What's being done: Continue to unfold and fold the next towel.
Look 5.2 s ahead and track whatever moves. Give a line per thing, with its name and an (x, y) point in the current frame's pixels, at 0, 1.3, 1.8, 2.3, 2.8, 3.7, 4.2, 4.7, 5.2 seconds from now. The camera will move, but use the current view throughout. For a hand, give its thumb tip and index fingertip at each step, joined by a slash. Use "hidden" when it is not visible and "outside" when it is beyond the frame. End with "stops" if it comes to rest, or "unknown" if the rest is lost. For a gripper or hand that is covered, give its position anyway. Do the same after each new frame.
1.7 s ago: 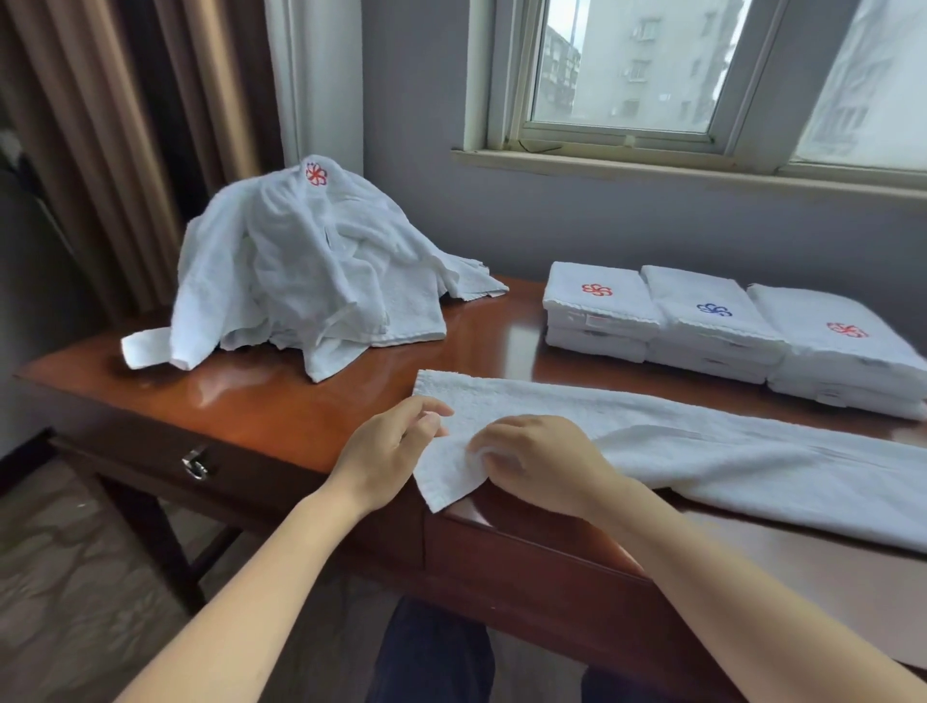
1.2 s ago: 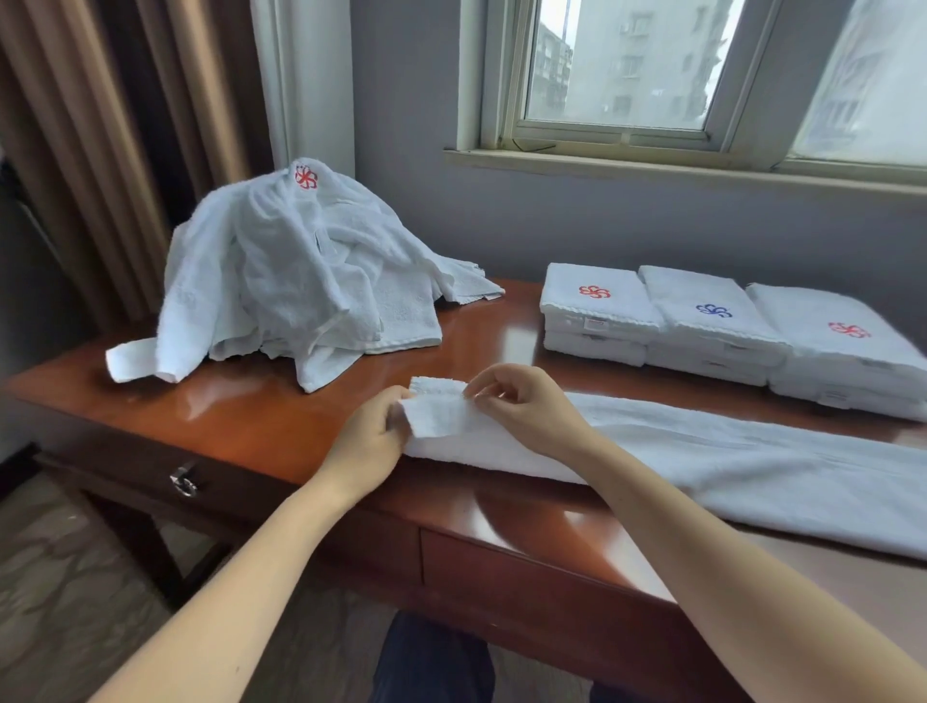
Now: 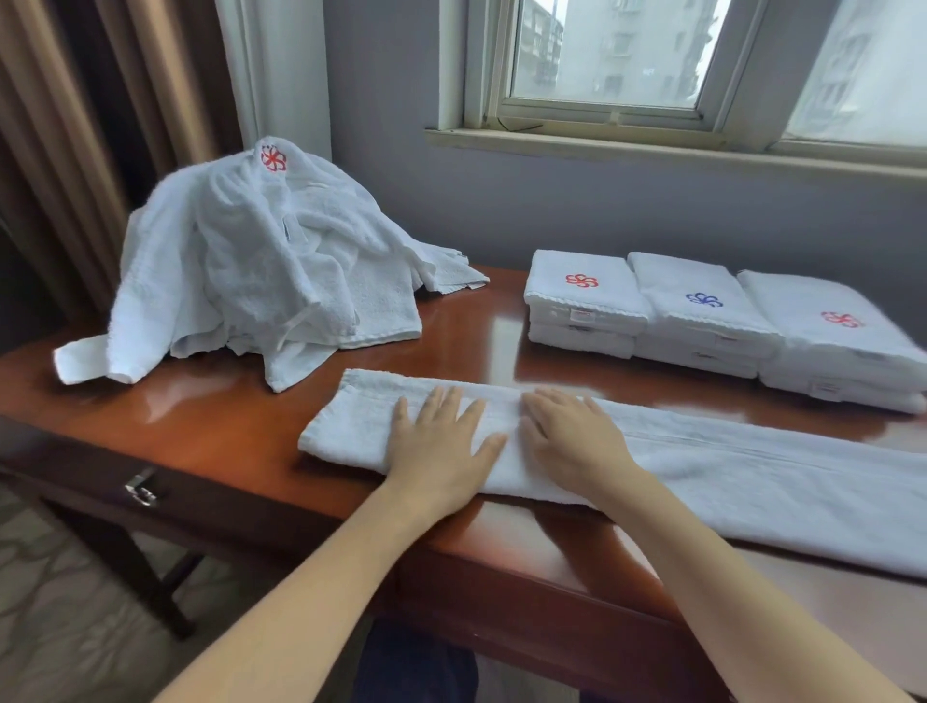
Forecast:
white towel with red pinwheel flower emblem: (637, 461) (553, 444) (562, 442) (567, 444) (573, 448) (507, 434) (514, 434) (574, 436) (637, 448)
left hand: (495, 430)/(480, 394) (805, 480)/(798, 441) (815, 491)/(833, 462) (841, 460)/(834, 426) (685, 327)/(692, 357) (642, 418)/(653, 383) (650, 435)/(642, 398) (685, 446)/(665, 405) (455, 410)/(434, 373)
right hand: (529, 414)/(522, 399) (832, 457)/(829, 429) (891, 453)/(886, 457) (914, 433)/(909, 365) (687, 363)/(685, 334) (676, 440)/(667, 408) (685, 442)/(679, 410) (736, 446)/(731, 411) (499, 419)/(488, 387)

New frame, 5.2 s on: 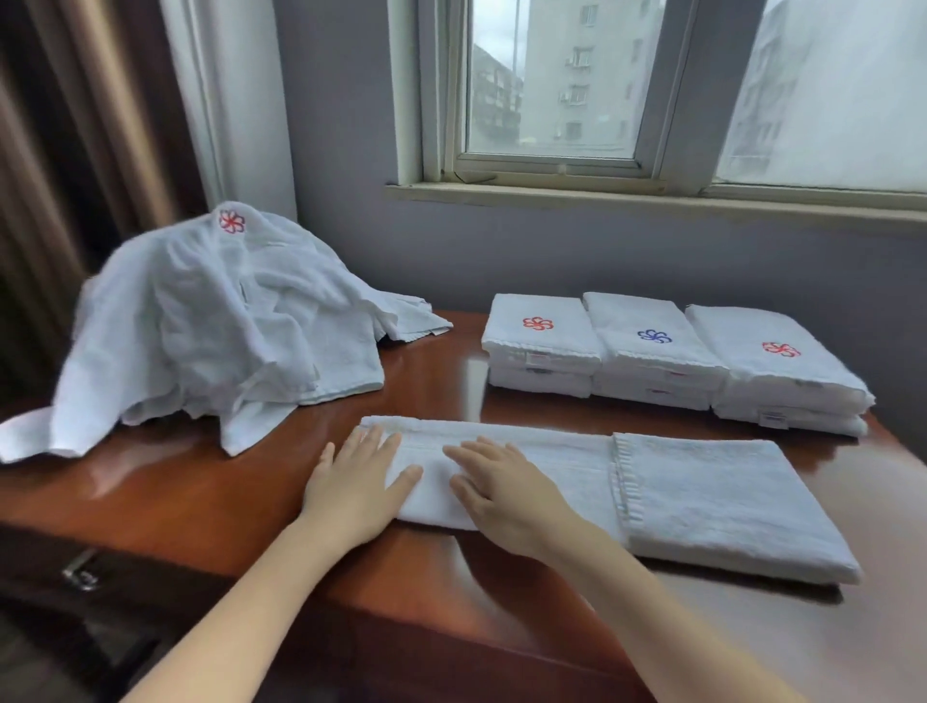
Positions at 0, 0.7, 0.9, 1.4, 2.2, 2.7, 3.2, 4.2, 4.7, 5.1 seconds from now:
white towel with red pinwheel flower emblem: (594, 490) (588, 490) (597, 488) (662, 473) (694, 496) (673, 498) (623, 499) (600, 496) (604, 515) (584, 387)
left hand: (414, 463)/(394, 425) (383, 443)/(360, 450) (411, 413)/(391, 386) (634, 391)/(633, 342) (750, 500)/(719, 440) (739, 520)/(663, 437) (587, 495)/(578, 416) (535, 520)/(550, 438) (534, 538)/(571, 467) (501, 425)/(533, 334)
right hand: (454, 471)/(445, 438) (428, 480)/(425, 443) (438, 434)/(435, 407) (692, 420)/(662, 388) (810, 439)/(793, 386) (743, 462)/(720, 438) (664, 524)/(668, 471) (667, 536)/(647, 449) (689, 584)/(650, 458) (670, 472)/(645, 343)

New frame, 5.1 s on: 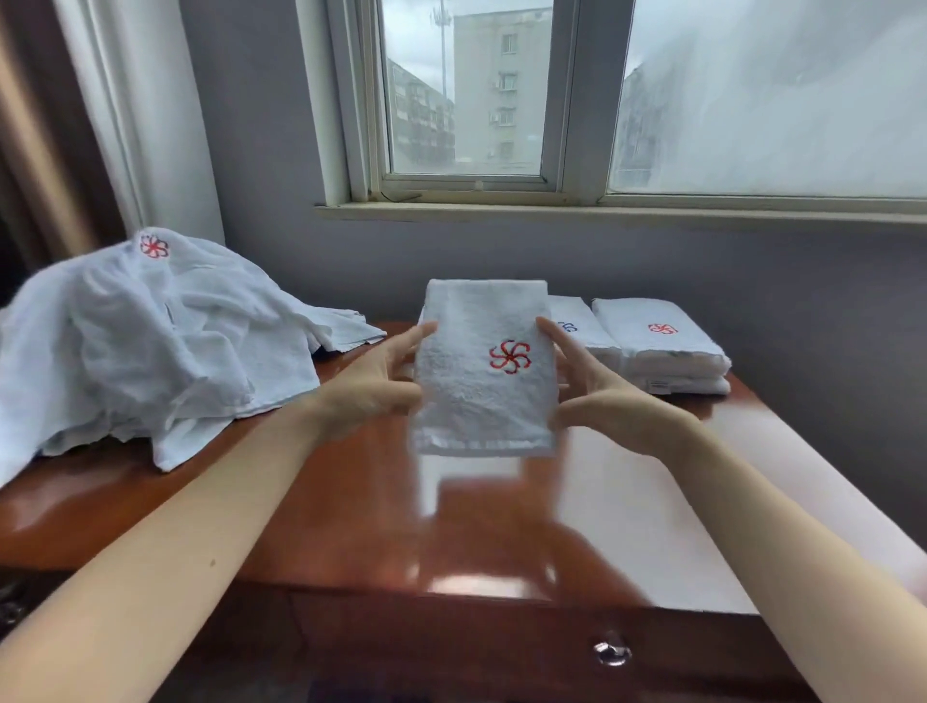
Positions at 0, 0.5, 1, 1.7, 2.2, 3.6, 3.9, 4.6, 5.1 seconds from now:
white towel with red pinwheel flower emblem: (485, 367) (468, 274) (463, 309) stops
white towel with red petal flower emblem: (167, 333) (167, 333) (167, 333) (167, 333) (167, 333) (373, 448) (409, 461) (526, 459) (489, 470)
left hand: (417, 406)/(441, 326) (421, 294)/(433, 246) (430, 323)/(433, 295) (314, 330)/(319, 308) (136, 388)/(133, 343) (434, 419)/(439, 424) (473, 416)/(469, 419) (593, 345)/(594, 327) (625, 463)/(617, 427)
right hand: (558, 429)/(534, 326) (512, 304)/(502, 242) (502, 327)/(490, 316) (371, 318)/(350, 295) (181, 375)/(176, 328) (450, 384)/(460, 406) (497, 439)/(506, 449) (707, 317)/(691, 311) (676, 449)/(671, 433)

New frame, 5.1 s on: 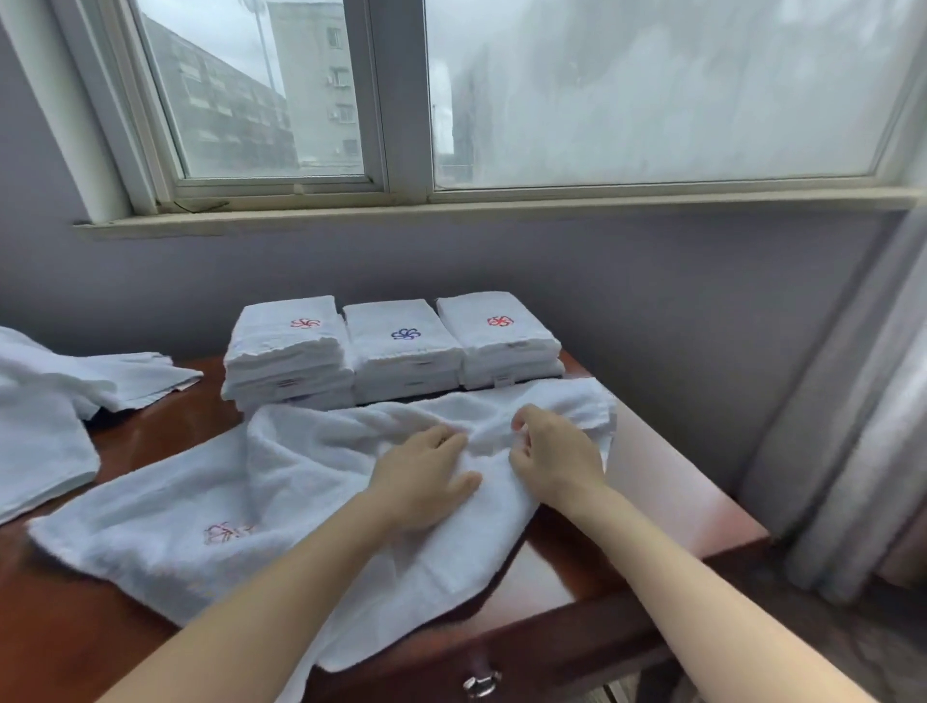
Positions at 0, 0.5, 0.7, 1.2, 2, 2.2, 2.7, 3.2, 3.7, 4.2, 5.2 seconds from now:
white towel with red petal flower emblem: (348, 507) (337, 508) (345, 503) (408, 523) (469, 489) (452, 481) (381, 500) (337, 542) (384, 535) stops
left hand: (476, 470)/(467, 432) (522, 501)/(494, 472) (508, 471)/(491, 476) (515, 448)/(517, 461) (136, 516)/(150, 507) (91, 541)/(110, 528) (51, 446)/(118, 455) outside (202, 467)/(204, 442) (248, 457)/(239, 427) (253, 445)/(257, 431)
right hand: (521, 444)/(515, 428) (579, 469)/(553, 445) (612, 424)/(585, 407) (584, 413)/(558, 415) (183, 529)/(185, 514) (146, 577)/(187, 543) (77, 398)/(53, 394) (67, 482)/(25, 484) (283, 451)/(272, 428) (297, 446)/(300, 421) (313, 430)/(306, 433)

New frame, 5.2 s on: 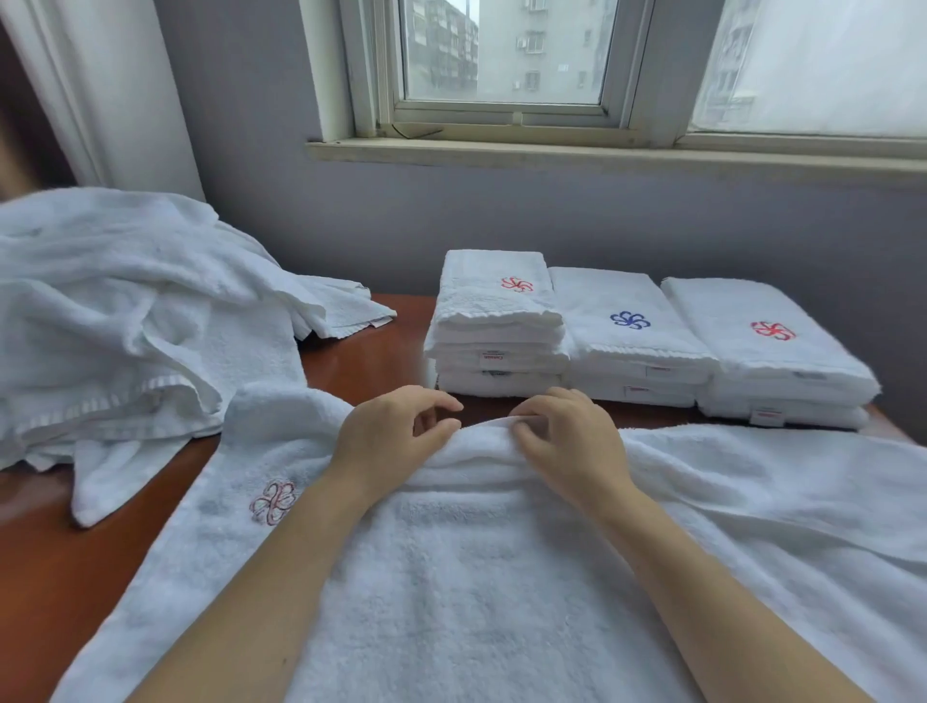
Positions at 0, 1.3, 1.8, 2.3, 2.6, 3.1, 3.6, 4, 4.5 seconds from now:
white towel with red petal flower emblem: (565, 558) (561, 557) (558, 551) (558, 536) (538, 554) stops
left hand: (454, 420)/(460, 406) (294, 538)/(280, 515) (336, 494)/(317, 442) (328, 477)/(312, 417) (403, 467)/(408, 429) (610, 506)/(682, 466) (685, 493)/(669, 488) (759, 495)/(739, 503) (769, 520)/(754, 457)
right hand: (520, 421)/(509, 421) (497, 509)/(503, 520) (410, 487)/(389, 463) (370, 487)/(371, 439) (497, 467)/(461, 451) (793, 554)/(754, 501) (917, 528)/(864, 513) outside/(922, 534) (782, 485)/(791, 442)

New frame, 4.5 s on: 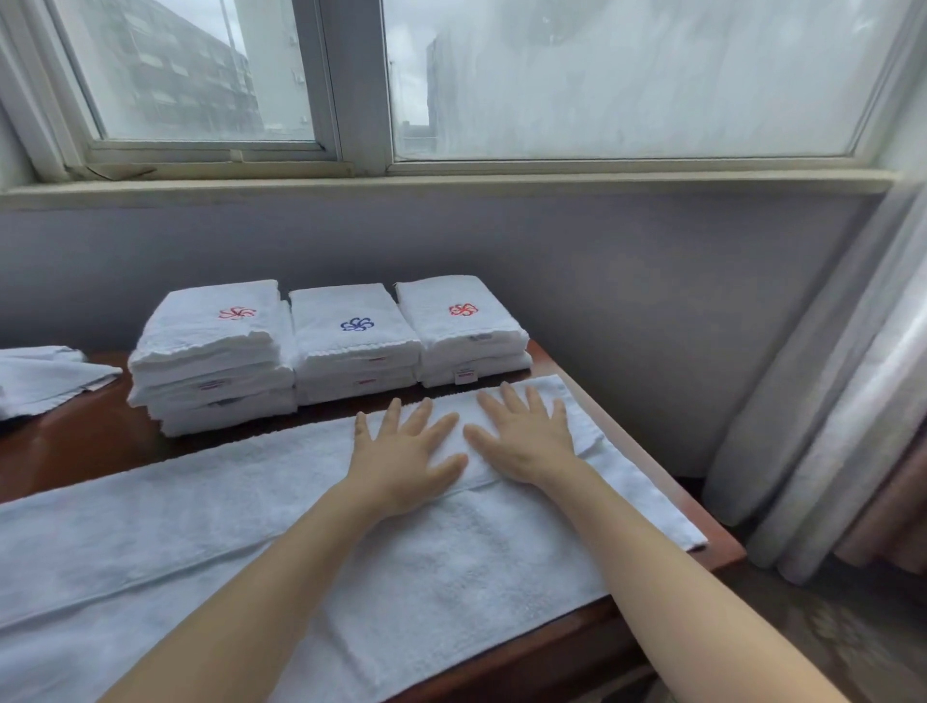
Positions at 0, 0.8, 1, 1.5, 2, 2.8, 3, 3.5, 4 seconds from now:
white towel with red petal flower emblem: (297, 558) (309, 572) (309, 572) (309, 572) (309, 572) (283, 564) (285, 532) (307, 488) (304, 501)
left hand: (461, 454)/(454, 410) (447, 461)/(431, 419) (367, 473)/(347, 435) (79, 539)/(44, 502) outside outside outside outside outside
right hand: (468, 424)/(481, 391) (514, 415)/(513, 403) (422, 438)/(415, 408) (143, 544)/(155, 496) (99, 641)/(81, 604) (87, 652)/(90, 643) (106, 546)/(114, 552) (150, 480)/(183, 479) (120, 507)/(146, 506)

